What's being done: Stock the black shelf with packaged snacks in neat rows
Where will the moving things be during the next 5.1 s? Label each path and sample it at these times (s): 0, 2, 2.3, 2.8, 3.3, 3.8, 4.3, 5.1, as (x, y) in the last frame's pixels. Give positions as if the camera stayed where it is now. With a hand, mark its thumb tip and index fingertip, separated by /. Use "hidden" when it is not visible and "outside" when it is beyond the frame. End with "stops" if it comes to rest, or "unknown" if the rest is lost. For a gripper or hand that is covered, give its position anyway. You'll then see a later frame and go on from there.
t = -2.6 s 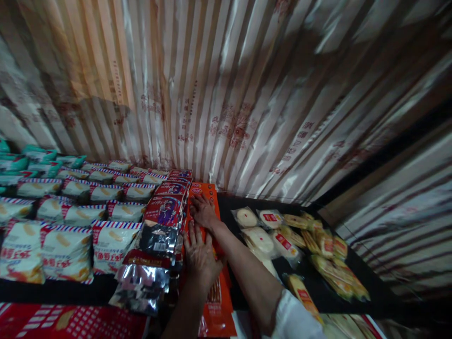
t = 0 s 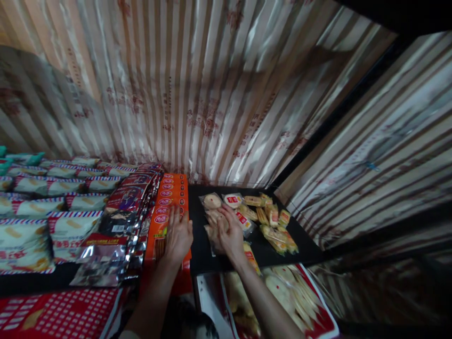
round white rice cracker packet: (215, 219) (201, 212) (210, 219) (212, 216) (199, 209) (204, 191) (197, 182) (197, 184)
left hand: (189, 221)/(187, 210) (204, 212)/(204, 208) (211, 216)/(211, 211) (206, 208)/(203, 201) (200, 210)/(190, 202) (199, 192)/(189, 179) (200, 196)/(202, 187) (203, 201)/(208, 197)
right hand: (218, 217)/(216, 210) (212, 223)/(204, 214) (222, 216)/(217, 203) (219, 205)/(219, 206) (209, 211)/(211, 203) (208, 193)/(209, 188) (202, 184)/(204, 181) (217, 194)/(215, 193)

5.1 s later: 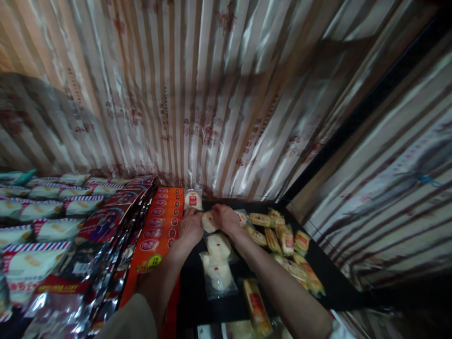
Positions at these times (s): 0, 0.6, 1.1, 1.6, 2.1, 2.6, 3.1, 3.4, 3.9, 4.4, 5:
round white rice cracker packet: (209, 221) (210, 222) (217, 224) (239, 280) outside (215, 311) (201, 266) (205, 245) (197, 210) (194, 202) (193, 206)
left hand: (198, 221)/(203, 215) (201, 234)/(209, 225) (199, 228)/(203, 215) (212, 269)/(212, 254) outside/(213, 312) (199, 324)/(191, 274) (195, 264)/(190, 252) (200, 241)/(197, 231) (193, 224)/(196, 210) (192, 224)/(198, 212) (191, 232)/(199, 224)
right hand: (214, 211)/(212, 210) (215, 221)/(216, 207) (220, 217)/(218, 209) (231, 232)/(227, 232) (234, 294)/(235, 291) (227, 272)/(229, 293) (219, 272)/(219, 264) (210, 247)/(209, 238) (202, 213)/(202, 210) (199, 209)/(200, 207) (217, 217)/(213, 211)

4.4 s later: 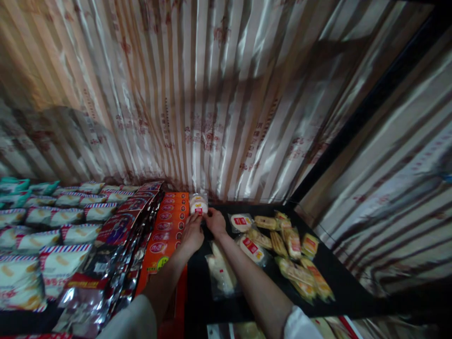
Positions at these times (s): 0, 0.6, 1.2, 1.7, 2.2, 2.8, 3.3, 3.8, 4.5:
round white rice cracker packet: (216, 250) (216, 250) (219, 251) (226, 239) (235, 248) (224, 276) (207, 273) (207, 234) (201, 218)
left hand: (198, 229)/(203, 216) (197, 236)/(204, 228) (212, 251)/(207, 242) (222, 252)/(214, 224) (217, 266)/(217, 245) (229, 329)/(220, 313) (201, 286)/(199, 279) (202, 242)/(197, 229) (198, 240)/(202, 226)
right hand: (204, 213)/(206, 211) (221, 221)/(217, 216) (228, 245)/(226, 241) (227, 245)/(227, 234) (253, 256)/(247, 245) (238, 307)/(237, 305) (223, 290)/(225, 269) (214, 239)/(214, 234) (208, 222)/(207, 219)

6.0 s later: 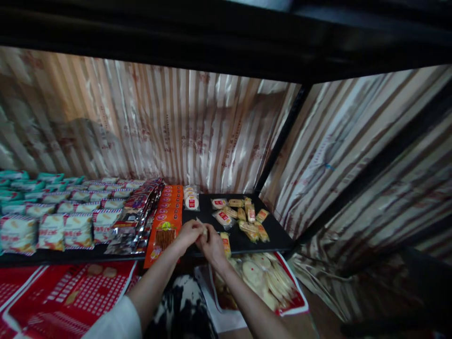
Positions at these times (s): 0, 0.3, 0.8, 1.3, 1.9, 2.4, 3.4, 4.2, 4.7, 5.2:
round white rice cracker packet: (203, 229) (201, 235) (201, 231) (196, 232) (196, 214) (193, 208) stops
long yellow rice cracker packet: (225, 244) (225, 244) (225, 244) (225, 244) (225, 244) (225, 244) (225, 244) (238, 269) (258, 280) (291, 276)
left hand: (201, 228)/(202, 229) (186, 233)/(187, 231) (198, 239)/(195, 238) (190, 228)/(190, 226) (191, 216)/(188, 209) (192, 218)/(193, 212) (197, 226)/(200, 223) (229, 283)/(230, 269) (238, 315)/(237, 310) unknown
right hand: (203, 235)/(201, 227) (208, 237)/(208, 229) (202, 239)/(205, 238) (206, 232)/(209, 226) (202, 217)/(201, 215) (199, 210)/(199, 209) (221, 215)/(220, 213) (242, 277)/(239, 261) (265, 293)/(260, 277) (304, 288)/(294, 274)

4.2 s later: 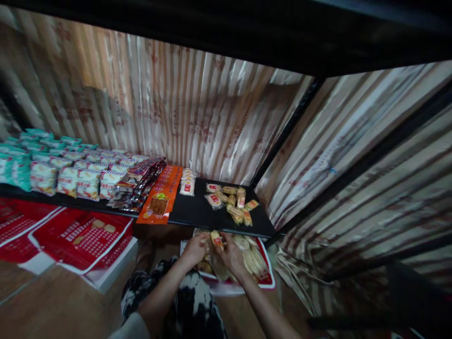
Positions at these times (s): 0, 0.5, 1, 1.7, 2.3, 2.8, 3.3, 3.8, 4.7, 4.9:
round white rice cracker packet: (213, 187) (213, 187) (213, 187) (213, 187) (213, 187) (213, 187) (213, 187) (212, 183) (196, 194) (190, 193)
long yellow rice cracker packet: (218, 241) (233, 251) (264, 253) (272, 239) (270, 238) (259, 223) stops
left hand: (206, 246)/(209, 238) (207, 269)/(208, 267) unknown
right hand: (219, 245)/(220, 233) (235, 258)/(234, 247) (269, 260)/(265, 251) (277, 243)/(274, 236) (275, 239)/(274, 234) (263, 220)/(263, 216) (224, 199)/(219, 196) (221, 194)/(217, 195) (200, 193)/(200, 192) (194, 191)/(194, 191)

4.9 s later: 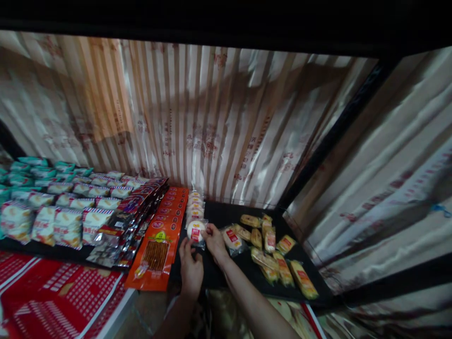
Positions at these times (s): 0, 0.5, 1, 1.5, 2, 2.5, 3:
round white rice cracker packet: (233, 239) (233, 239) (233, 239) (220, 243) (224, 258) (233, 267) (213, 264)
left hand: (195, 254)/(194, 240) (195, 248)/(197, 234) (197, 248)/(200, 233) (213, 251)/(218, 239) (216, 269)/(214, 252) (224, 273)/(226, 260) (206, 276)/(200, 262)
right hand: (202, 231)/(202, 228) (202, 227)/(202, 223) (203, 224)/(204, 220) (222, 239)/(218, 233) (232, 286)/(217, 276) (246, 285)/(240, 275) (231, 275)/(236, 269)

